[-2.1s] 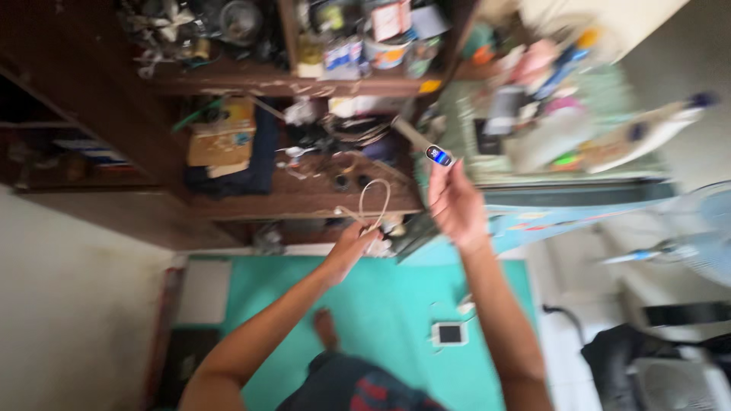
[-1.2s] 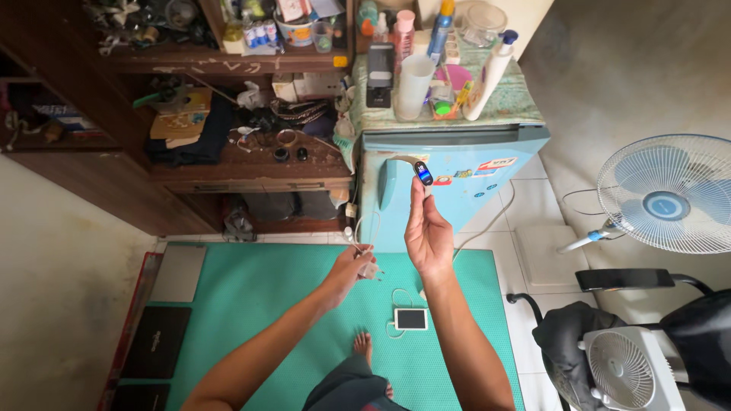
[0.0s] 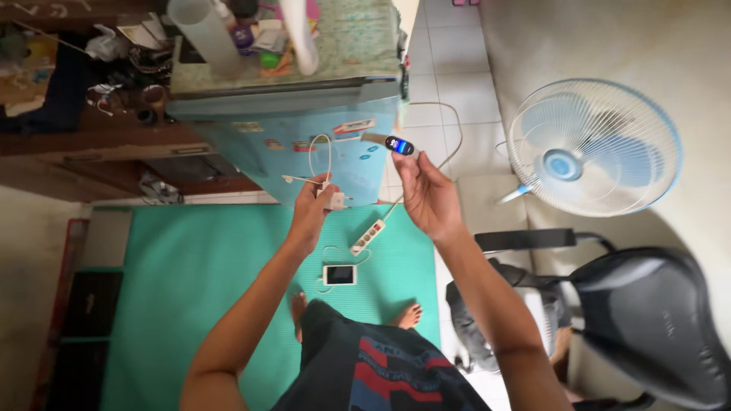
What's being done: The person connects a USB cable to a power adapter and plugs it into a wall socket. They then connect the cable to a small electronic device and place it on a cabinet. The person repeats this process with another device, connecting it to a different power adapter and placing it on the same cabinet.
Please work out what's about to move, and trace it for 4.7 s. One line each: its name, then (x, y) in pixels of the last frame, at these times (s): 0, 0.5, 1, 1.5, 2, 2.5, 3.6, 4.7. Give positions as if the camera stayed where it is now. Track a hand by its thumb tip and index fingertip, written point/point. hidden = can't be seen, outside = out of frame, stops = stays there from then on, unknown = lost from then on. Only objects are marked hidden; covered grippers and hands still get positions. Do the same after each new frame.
fitness band with grey strap: (399, 145) (452, 84) outside outside outside stops
white power adapter with charging cable: (331, 196) (395, 164) (361, 101) (368, 43) (390, 9) outside outside outside
left hand: (329, 187)/(330, 176) (386, 141)/(399, 142) (360, 77)/(370, 86) (368, 17)/(380, 30) outside outside outside outside
right hand: (426, 155)/(405, 152) (463, 102)/(451, 92) outside outside outside outside outside unknown

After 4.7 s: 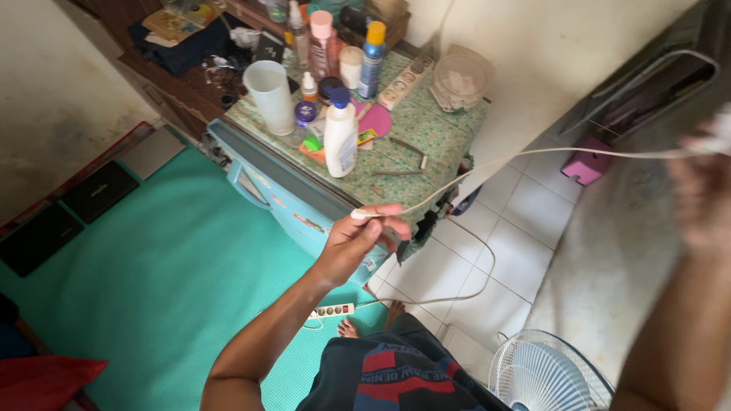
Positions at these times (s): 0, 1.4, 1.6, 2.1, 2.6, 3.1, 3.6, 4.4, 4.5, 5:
fitness band with grey strap: (423, 162) (423, 162) (423, 162) (423, 162) (423, 162) (434, 161) (446, 160) (447, 149) (448, 150) (457, 160)
white power adapter with charging cable: (537, 152) (472, 124) (474, 126) (475, 127) (476, 127) (490, 117) (473, 121) (468, 132) (469, 130) (472, 135)
left hand: (378, 229)/(396, 216) (465, 205)/(477, 213) (466, 206)/(478, 215) (464, 204)/(476, 212) (466, 204)/(478, 213) (469, 189)/(471, 183) (449, 179)/(444, 167) (441, 172)/(443, 163) (443, 172)/(445, 162) (458, 176)/(461, 172)

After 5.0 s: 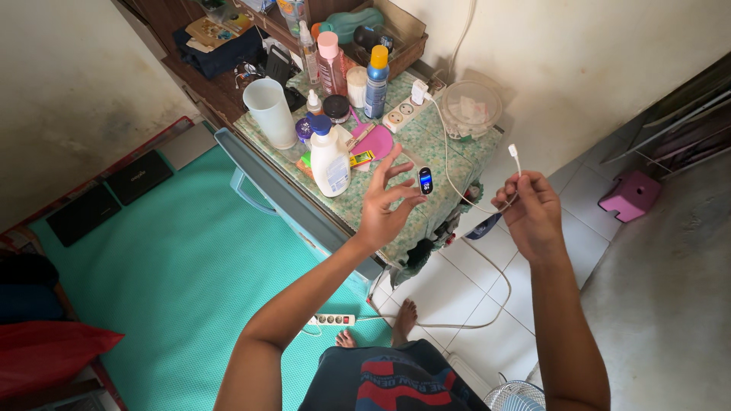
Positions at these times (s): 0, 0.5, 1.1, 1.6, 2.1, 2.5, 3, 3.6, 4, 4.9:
fitness band with grey strap: (425, 180) (426, 173) (437, 184) (427, 178) (426, 176) (416, 165) (419, 157) (424, 157) (422, 165) (425, 164)
white power adapter with charging cable: (445, 158) (443, 155) (439, 151) (439, 150) (450, 142) (446, 152) stops
left hand: (422, 197)/(423, 193) (418, 193)/(418, 186) (418, 181)/(423, 168) (434, 202)/(433, 167) (440, 198)/(425, 151) (431, 180)/(407, 140) (430, 176)/(407, 134) (434, 180)/(412, 137) (434, 184)/(414, 142) (435, 184)/(415, 144)
right hand: (525, 179)/(517, 180) (520, 180)/(512, 181) (480, 186)/(472, 185) (477, 189)/(468, 191) (480, 189)/(473, 190) (519, 161)/(511, 162) (511, 162)/(503, 161) (497, 169)/(492, 166) stops

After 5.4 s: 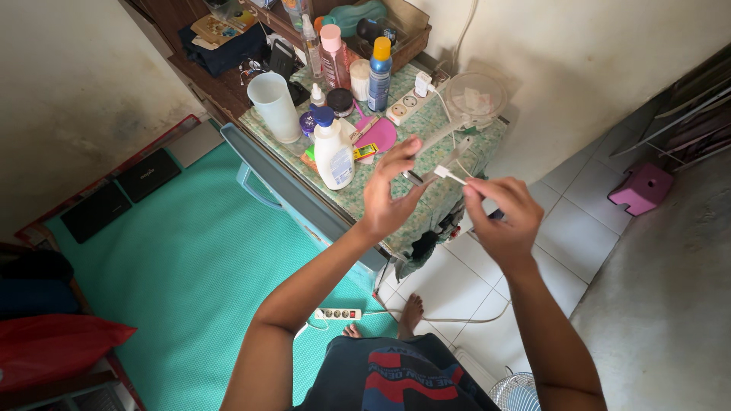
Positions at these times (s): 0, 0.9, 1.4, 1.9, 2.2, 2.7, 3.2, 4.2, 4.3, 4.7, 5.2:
fitness band with grey strap: (415, 177) (430, 154) (418, 112) (438, 111) (442, 114) stops
white power adapter with charging cable: (453, 144) (449, 90) stops
left hand: (433, 178)/(411, 163) (438, 168)/(421, 134) (435, 122)/(405, 103) (457, 119)/(420, 97) (461, 122)/(425, 100) (456, 127)/(427, 108) (457, 128)/(424, 106) (460, 132)/(428, 106) stops
right hand: (467, 187)/(472, 182) (461, 218)/(466, 213) (430, 217)/(427, 201) (420, 234)/(417, 214) (422, 236)/(419, 214) (450, 188)/(451, 143) (432, 175)/(433, 126) stops

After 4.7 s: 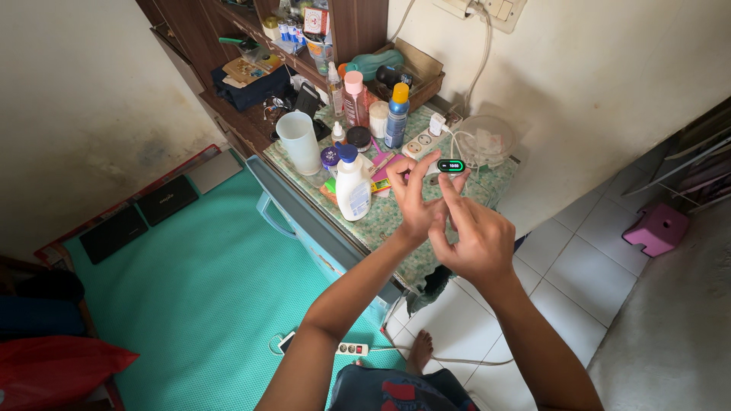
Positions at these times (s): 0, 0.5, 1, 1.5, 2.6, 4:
fitness band with grey strap: (451, 166) (449, 163) (449, 164) (450, 166) (461, 196) (473, 133)
white power adapter with charging cable: (453, 139) (453, 139) (453, 139) (453, 139) (451, 164) (448, 154)
left hand: (467, 177)/(436, 154) (467, 176)/(434, 152) (467, 174)/(434, 152) (467, 178)/(436, 154) (449, 196)/(451, 174) (449, 213)/(454, 201)
right hand: (442, 215)/(441, 175) (442, 215)/(440, 174) (440, 212)/(440, 184) (440, 212)/(447, 175) (485, 192)/(479, 188) (492, 139)/(492, 132)

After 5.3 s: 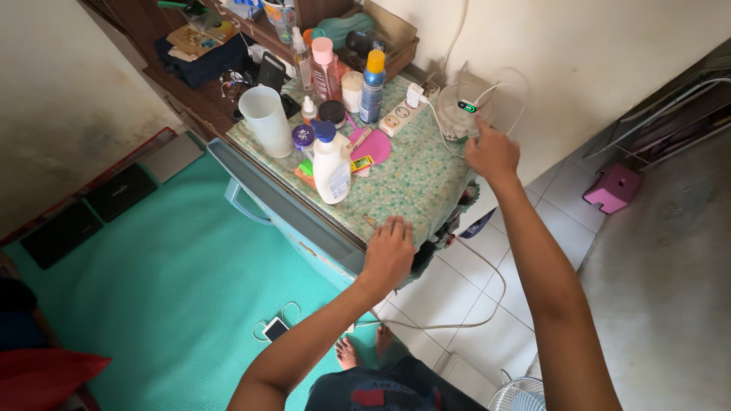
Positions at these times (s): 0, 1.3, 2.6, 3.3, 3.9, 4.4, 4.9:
left hand: (412, 249)/(407, 222) outside (195, 370)/(153, 378) outside outside outside outside
right hand: (472, 141)/(478, 115) (467, 152)/(467, 118) (204, 350)/(163, 337) outside outside outside outside

